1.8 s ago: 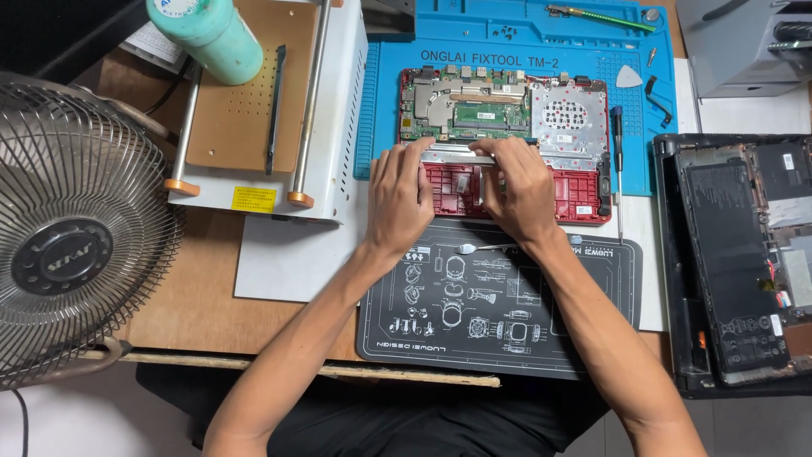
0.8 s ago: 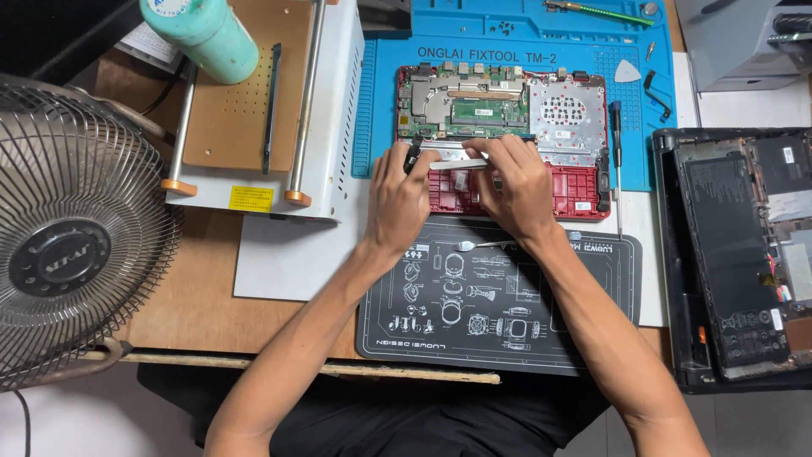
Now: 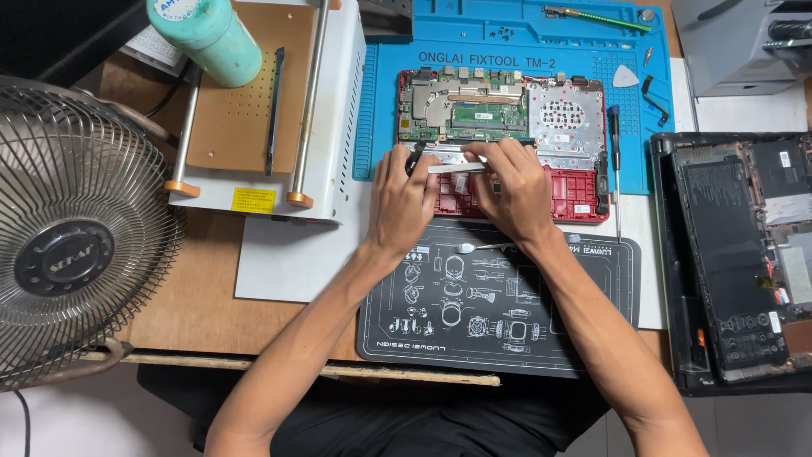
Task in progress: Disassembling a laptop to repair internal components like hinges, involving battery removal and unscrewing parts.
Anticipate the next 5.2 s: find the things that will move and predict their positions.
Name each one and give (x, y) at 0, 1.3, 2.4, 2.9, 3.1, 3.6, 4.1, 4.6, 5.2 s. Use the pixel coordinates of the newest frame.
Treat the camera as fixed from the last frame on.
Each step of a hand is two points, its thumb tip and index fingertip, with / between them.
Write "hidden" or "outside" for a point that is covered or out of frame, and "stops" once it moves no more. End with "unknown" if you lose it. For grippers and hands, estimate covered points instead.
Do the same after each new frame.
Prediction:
metal tweezers: (457, 168) (457, 160) (458, 153) (459, 162) (466, 182) (516, 215) (526, 195) (586, 191) (590, 170)
left hand: (429, 175)/(435, 168) (435, 174)/(438, 173) (435, 174)/(438, 172) (434, 173)/(434, 173) (432, 171)/(437, 171) (436, 171)/(437, 171) (435, 170)/(436, 166) (436, 170)/(442, 149) (439, 170)/(440, 149)
right hand: (476, 160)/(467, 154) (479, 163)/(467, 150) (481, 157)/(467, 146) (481, 160)/(465, 151) (480, 162)/(471, 152) (519, 163)/(510, 156) (528, 153)/(524, 144) (591, 135)/(586, 140) (593, 136)/(592, 143)

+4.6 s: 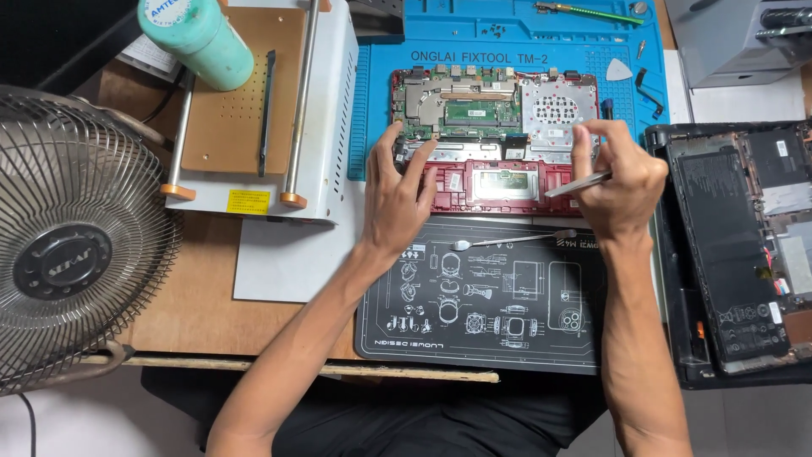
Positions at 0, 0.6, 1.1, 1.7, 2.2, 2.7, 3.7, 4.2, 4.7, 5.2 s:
metal tweezers: (579, 185) (583, 163) (629, 140) (626, 143) (624, 152) (599, 155) stops
small black laptop speaker: (401, 159) (399, 160) (401, 161) (396, 172) (393, 181) stops
left hand: (429, 168)/(434, 147) (432, 168)/(432, 147) (432, 168)/(433, 146) (448, 166)/(449, 150) (573, 150)/(575, 146) (586, 153)/(606, 141) (590, 152)/(594, 143) stops
right hand: (582, 129)/(577, 134) (584, 129)/(584, 136) (614, 134)/(629, 147) (610, 153)/(626, 165) (606, 170)/(617, 172) (588, 179)/(609, 183) (589, 174)/(608, 179) (592, 174)/(607, 180) (593, 173)/(610, 180) (594, 168)/(611, 173)

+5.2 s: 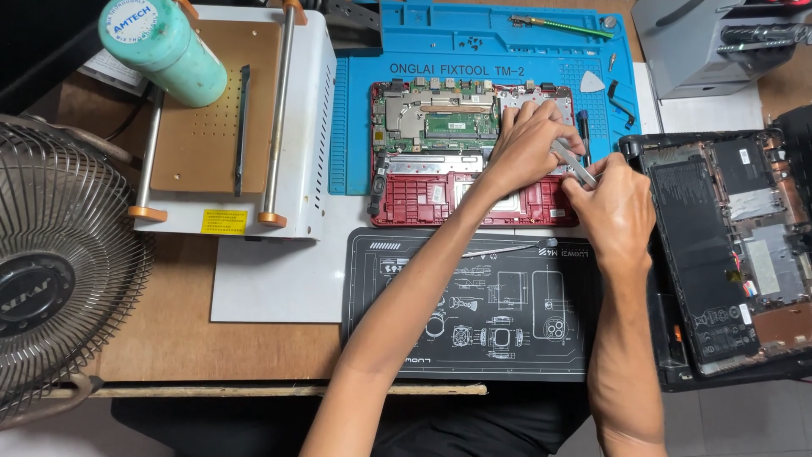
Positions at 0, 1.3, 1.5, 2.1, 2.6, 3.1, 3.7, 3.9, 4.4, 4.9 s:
left hand: (568, 162)/(576, 157) (574, 159)/(574, 152) (570, 160)/(570, 153) (561, 158)/(569, 147) (558, 153)/(565, 134) (555, 151)/(558, 143) (554, 166)/(550, 162) (555, 175)/(551, 168) (549, 183)/(547, 175) (548, 183)/(549, 175)
right hand: (574, 179)/(590, 183) (569, 175)/(583, 174) (570, 175)/(581, 174) (571, 175)/(579, 176) (576, 161)/(581, 173) (573, 170)/(579, 172) (574, 165)/(577, 173) (576, 160)/(580, 169) (579, 157)/(578, 162) (552, 176)/(565, 168)

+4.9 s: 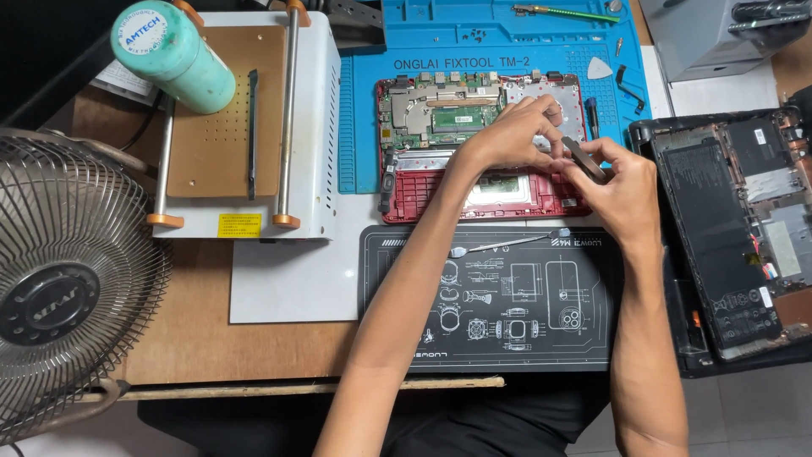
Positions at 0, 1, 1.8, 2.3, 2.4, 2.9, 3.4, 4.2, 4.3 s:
metal tweezers: (585, 160) (583, 164) (589, 165) (587, 164) (585, 167) (581, 176) stops
left hand: (558, 172)/(559, 163) (561, 175)/(554, 166) (560, 172)/(553, 167) (557, 169)/(552, 164) (555, 169)/(551, 164) (555, 169)/(552, 164) (540, 124)/(538, 120) (520, 164)/(518, 161) (521, 164)/(518, 160)
right hand: (562, 165)/(574, 156) (566, 161)/(579, 173) (574, 157)/(587, 170) (568, 156)/(584, 168) (567, 161)/(583, 170) (563, 168)/(570, 170) (559, 165)/(572, 172) (559, 163)/(565, 167) (559, 164)/(565, 167)

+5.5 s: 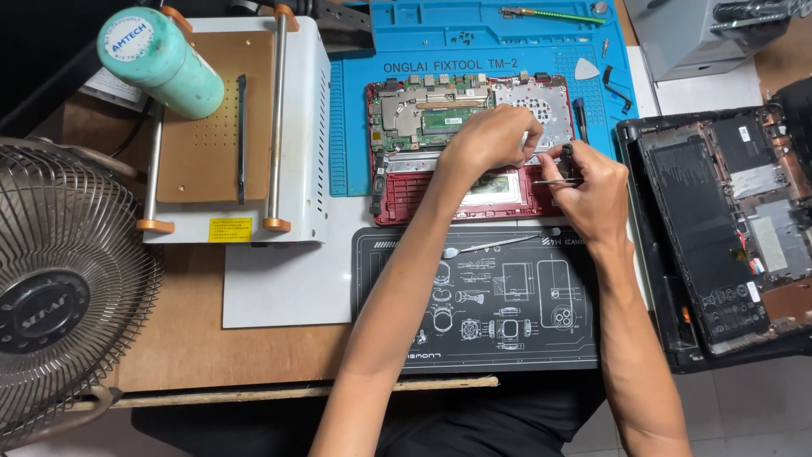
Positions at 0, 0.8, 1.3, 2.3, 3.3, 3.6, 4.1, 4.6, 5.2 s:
metal tweezers: (557, 182) (555, 185) (553, 184) (555, 185) (561, 187) (561, 186) (563, 189) (572, 194) (568, 204)
small black laptop speaker: (570, 160) (567, 164) (566, 163) (568, 164) (575, 163) (577, 162) (578, 163) (584, 168) (579, 175)
left hand: (520, 166)/(522, 165) (522, 162)/(525, 160) (524, 162)/(525, 162) (521, 159)/(525, 159) (523, 167)/(523, 160) (496, 143)/(503, 140) (451, 169)/(451, 169) (432, 173)/(438, 171) (447, 162)/(458, 165)

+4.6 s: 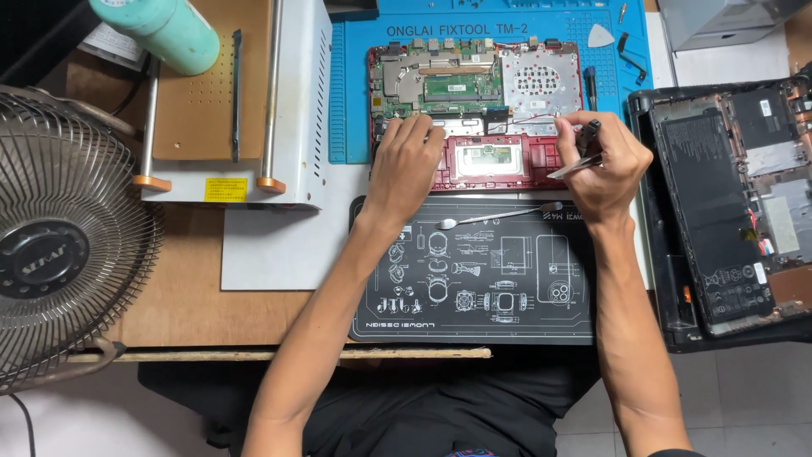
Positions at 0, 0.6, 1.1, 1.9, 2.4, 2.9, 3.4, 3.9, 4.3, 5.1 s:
metal tweezers: (575, 166) (570, 176) (577, 169) (580, 172) (580, 171) (582, 173) (598, 164) (603, 166) (603, 166) (585, 162)
small black laptop speaker: (375, 161) (375, 161) (375, 161) (375, 161) hidden hidden hidden hidden hidden (451, 163)
small black laptop speaker: (589, 138) (583, 146) (589, 141) (593, 141) (593, 140) (597, 143) (613, 135) stops
left hand: (433, 143)/(439, 141) (448, 132)/(460, 134) (446, 132)/(460, 134) (438, 142)/(453, 134) (437, 129)/(443, 124) (440, 147)/(442, 140) (412, 134)/(417, 117) (429, 136)/(417, 119) (409, 149)/(425, 125) (462, 143)/(461, 108)
right hand: (562, 116)/(565, 124) (556, 125)/(560, 130) (563, 119)/(566, 128) (565, 120)/(573, 125) (565, 119)/(571, 126) (569, 119)/(576, 123) (592, 111)/(593, 116) (602, 107)/(599, 115) (600, 110)/(598, 117) (618, 138)/(580, 137)

